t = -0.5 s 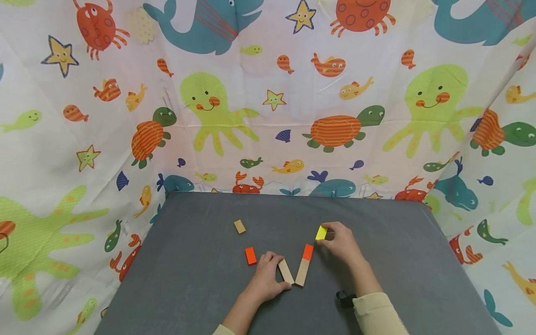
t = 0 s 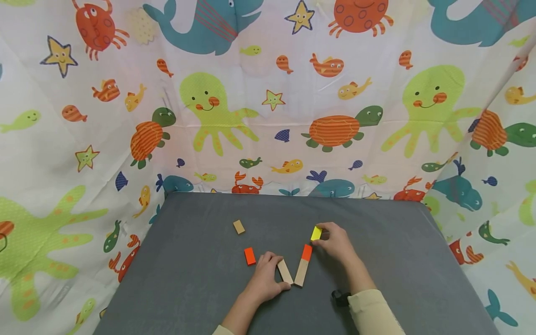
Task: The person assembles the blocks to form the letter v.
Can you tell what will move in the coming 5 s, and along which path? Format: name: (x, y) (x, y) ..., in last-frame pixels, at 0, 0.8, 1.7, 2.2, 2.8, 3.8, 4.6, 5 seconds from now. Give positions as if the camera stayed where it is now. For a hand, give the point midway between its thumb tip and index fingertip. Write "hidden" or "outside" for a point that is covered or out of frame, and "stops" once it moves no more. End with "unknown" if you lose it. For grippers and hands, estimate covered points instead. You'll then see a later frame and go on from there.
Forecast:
left hand: (289, 270) (289, 270) (289, 270) (289, 270) (289, 270) (289, 271) (291, 265) (278, 254)

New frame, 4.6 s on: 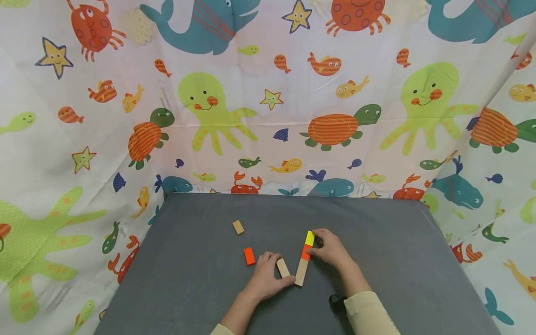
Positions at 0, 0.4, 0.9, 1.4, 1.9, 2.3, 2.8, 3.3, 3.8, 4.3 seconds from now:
orange-red block: (249, 256) (249, 256) (249, 256) (249, 256) (252, 254) (255, 251) (258, 247) (266, 246) (272, 245) (276, 246)
left hand: (290, 264) (277, 253) (253, 251) (251, 253) (253, 253) (257, 249) (262, 245) (269, 244) (275, 243) (279, 246)

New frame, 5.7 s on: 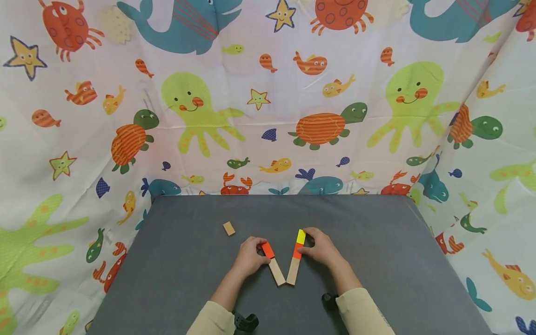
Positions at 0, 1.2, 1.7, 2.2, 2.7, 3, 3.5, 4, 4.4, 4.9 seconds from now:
left hand: (271, 250) (271, 248) (265, 243) (258, 237) (254, 235) (251, 233) (247, 229) (244, 228) (239, 229) (232, 225)

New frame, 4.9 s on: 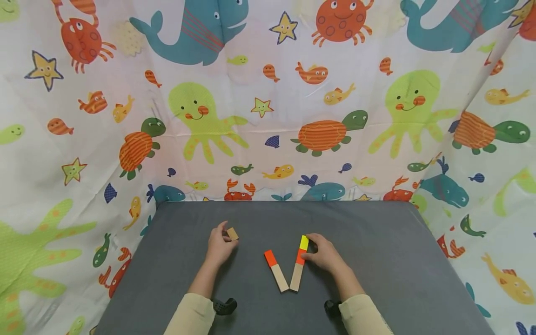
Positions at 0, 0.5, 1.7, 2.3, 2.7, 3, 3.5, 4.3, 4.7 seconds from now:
short plain wooden block: (232, 234) (232, 234) (236, 240) (241, 233) (248, 234) (250, 234) (254, 236) (261, 238) (264, 240)
left hand: (236, 229) (237, 231) (239, 238) (244, 231) (251, 232) (253, 233) (256, 234) (263, 237) (265, 239)

